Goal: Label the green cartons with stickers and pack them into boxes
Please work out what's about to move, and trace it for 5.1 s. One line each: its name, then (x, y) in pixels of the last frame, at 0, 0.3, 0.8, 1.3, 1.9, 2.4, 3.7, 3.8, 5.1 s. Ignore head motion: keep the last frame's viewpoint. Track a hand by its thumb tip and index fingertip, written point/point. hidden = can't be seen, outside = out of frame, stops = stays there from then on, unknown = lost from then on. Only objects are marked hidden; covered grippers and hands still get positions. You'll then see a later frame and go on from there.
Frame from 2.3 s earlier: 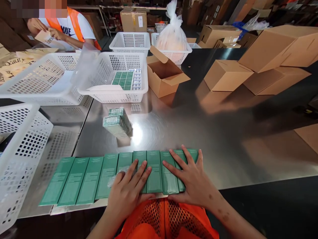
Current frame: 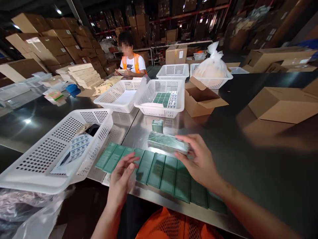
green carton: (168, 143) (193, 172) (199, 183) (199, 184) (210, 185) (210, 188) (198, 232) (196, 237) outside
left hand: (132, 163)/(134, 155) (185, 165)/(179, 153) (205, 179)/(197, 175) (201, 176)/(189, 158) (192, 167)/(184, 153) (193, 176)/(187, 168) (193, 202)/(196, 190) (194, 210)/(198, 197) outside/(192, 223)
right hand: (177, 151)/(175, 139) (204, 186)/(205, 176) (212, 195)/(212, 182) (209, 198)/(208, 185) (220, 201)/(219, 190) (224, 206)/(220, 196) outside outside outside/(207, 230)

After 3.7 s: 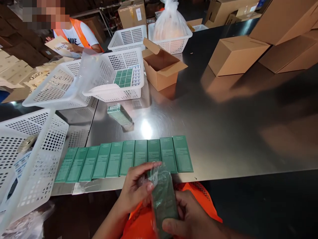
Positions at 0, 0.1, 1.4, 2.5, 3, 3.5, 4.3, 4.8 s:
green carton: (164, 201) (164, 205) (164, 217) (205, 149) (196, 153) (178, 157) stops
green carton: (120, 116) (120, 116) (120, 116) (120, 116) (120, 116) (120, 116) (166, 159) (172, 179)
left hand: (153, 181)/(158, 166) (156, 187)/(161, 172) (162, 218)/(164, 191) outside unknown
right hand: (163, 226)/(178, 215) (166, 235)/(180, 222) (179, 203)/(170, 197) (212, 139)/(213, 131) (197, 145)/(196, 135) (152, 118)/(148, 99) (169, 171)/(177, 161) (172, 194)/(173, 176)

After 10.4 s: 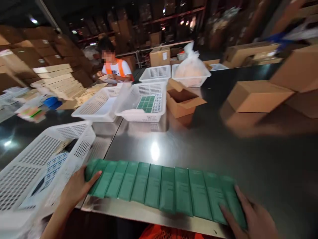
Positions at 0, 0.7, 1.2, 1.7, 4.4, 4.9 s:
green carton: (91, 171) (131, 173) (133, 170) (133, 169) hidden hidden
green carton: (98, 174) (162, 176) (154, 171) stops
green carton: (106, 179) (173, 180) (166, 178) (165, 175) stops
green carton: (117, 179) (178, 181) stops
green carton: (128, 181) (188, 183) stops
green carton: (141, 183) (199, 185) (200, 187) (201, 184) stops
green carton: (153, 185) (216, 189) (215, 189) (216, 182) stops
green carton: (167, 189) (235, 193) (234, 190) stops
green carton: (183, 191) (259, 195) stops
green carton: (200, 194) (282, 197) (281, 200) stops
green carton: (217, 198) (306, 201) (307, 207) stops
green carton: (233, 199) outside outside stops
small cardboard box: (296, 70) (296, 70) (296, 70) (296, 70) outside outside
left hand: (100, 169)/(90, 166) (137, 184)/(129, 158) (153, 195)/(157, 177) (156, 201)/(160, 177) unknown
right hand: (227, 206)/(238, 184) (297, 209)/(313, 192) (201, 230)/(198, 181) (190, 213)/(184, 180) outside outside/(311, 72)

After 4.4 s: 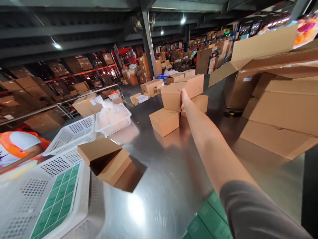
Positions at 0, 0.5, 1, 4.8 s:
small cardboard box: (173, 98) (170, 108) (114, 216) (119, 231)
right hand: (180, 90)/(178, 94) (178, 120)/(163, 116) outside/(159, 221) (158, 211)/(171, 202)

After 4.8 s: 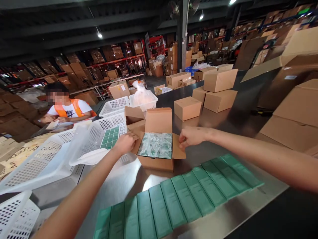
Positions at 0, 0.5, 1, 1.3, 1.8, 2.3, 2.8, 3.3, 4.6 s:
small cardboard box: (156, 149) (157, 151) (152, 132) (153, 143) (147, 131) (168, 99) (161, 116) (159, 119) (159, 119)
bunch of wrapped green cartons: (156, 145) (157, 147) (153, 148) (152, 146) (150, 142) stops
plastic-wrapped green carton: hidden hidden hidden hidden hidden (161, 147) (161, 147) (161, 149) (154, 216)
left hand: (137, 142)/(140, 142) (152, 129)/(149, 141) unknown
right hand: (179, 147)/(187, 146) (166, 127)/(173, 147) (161, 140)/(163, 126) (160, 159)/(165, 131) (155, 148)/(159, 118) (180, 105)/(189, 89) (164, 102)/(167, 98) (165, 151)/(160, 146) outside/(155, 196)

